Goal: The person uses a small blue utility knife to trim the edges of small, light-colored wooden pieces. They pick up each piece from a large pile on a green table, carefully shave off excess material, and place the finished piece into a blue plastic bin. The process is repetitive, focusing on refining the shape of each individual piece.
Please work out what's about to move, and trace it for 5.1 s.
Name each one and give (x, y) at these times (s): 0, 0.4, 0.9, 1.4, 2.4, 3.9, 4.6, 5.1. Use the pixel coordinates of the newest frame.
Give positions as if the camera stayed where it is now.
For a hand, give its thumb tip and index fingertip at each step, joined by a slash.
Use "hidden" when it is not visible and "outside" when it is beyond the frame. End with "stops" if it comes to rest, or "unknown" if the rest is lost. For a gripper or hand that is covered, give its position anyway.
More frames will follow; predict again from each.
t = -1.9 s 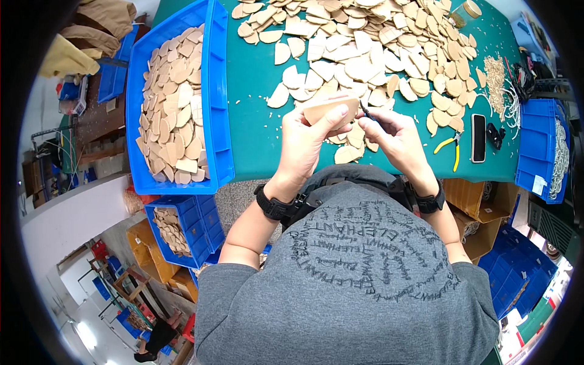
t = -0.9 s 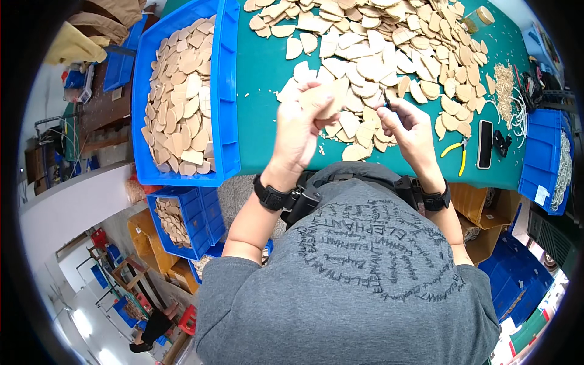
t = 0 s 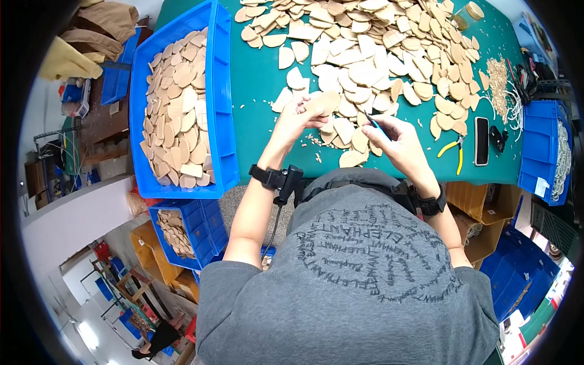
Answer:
small blue-handled cutter: (376, 125) (373, 119) (391, 122) (374, 114) (378, 115) (367, 133) (406, 125) (396, 121)
half-round wooden piece: (323, 103) (329, 104) (335, 105) (342, 119) (325, 114) (329, 127) (135, 89) hidden
left hand: (320, 105)/(317, 99) (336, 101)/(340, 103) (342, 107)/(331, 97) (354, 126)/(354, 103) (343, 117)/(340, 107) (331, 124)/(334, 112) (125, 80)/(124, 84) (329, 86)/(326, 78)
right hand: (364, 131)/(365, 124) (362, 126)/(362, 115) (380, 127)/(380, 124) (367, 126)/(363, 113) (370, 122)/(368, 119) (350, 143)/(355, 114) (386, 129)/(393, 110) (382, 125)/(387, 118)

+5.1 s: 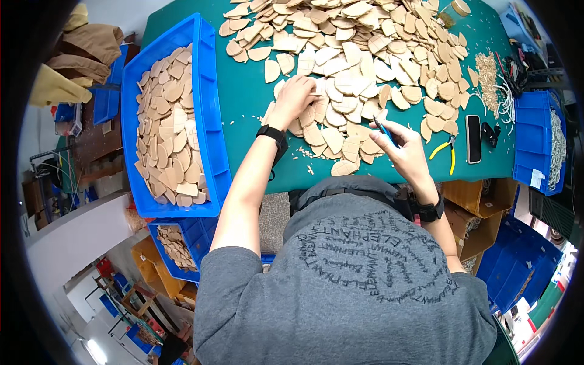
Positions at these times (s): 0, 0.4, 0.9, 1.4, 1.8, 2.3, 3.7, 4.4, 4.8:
small blue-handled cutter: (384, 131) (360, 132) (360, 132) (357, 128) (355, 128) (371, 120) (359, 123) stops
half-round wooden piece: (315, 89) (324, 132) (325, 135) (324, 133) (325, 134) (188, 102) hidden hidden hidden
half-round wooden piece: hidden hidden hidden hidden hidden (304, 117) (325, 132) stops
left hand: (317, 97)/(313, 89) (332, 125)/(332, 113) (336, 130)/(332, 118) (334, 130)/(331, 117) (335, 131)/(329, 118) (178, 91)/(176, 85) (338, 138)/(332, 119) stops
right hand: (371, 137)/(376, 128) (348, 141)/(348, 126) (350, 142)/(348, 128) (348, 138)/(345, 125) (349, 138)/(347, 128) (364, 130)/(366, 135) (356, 132)/(351, 136) stops

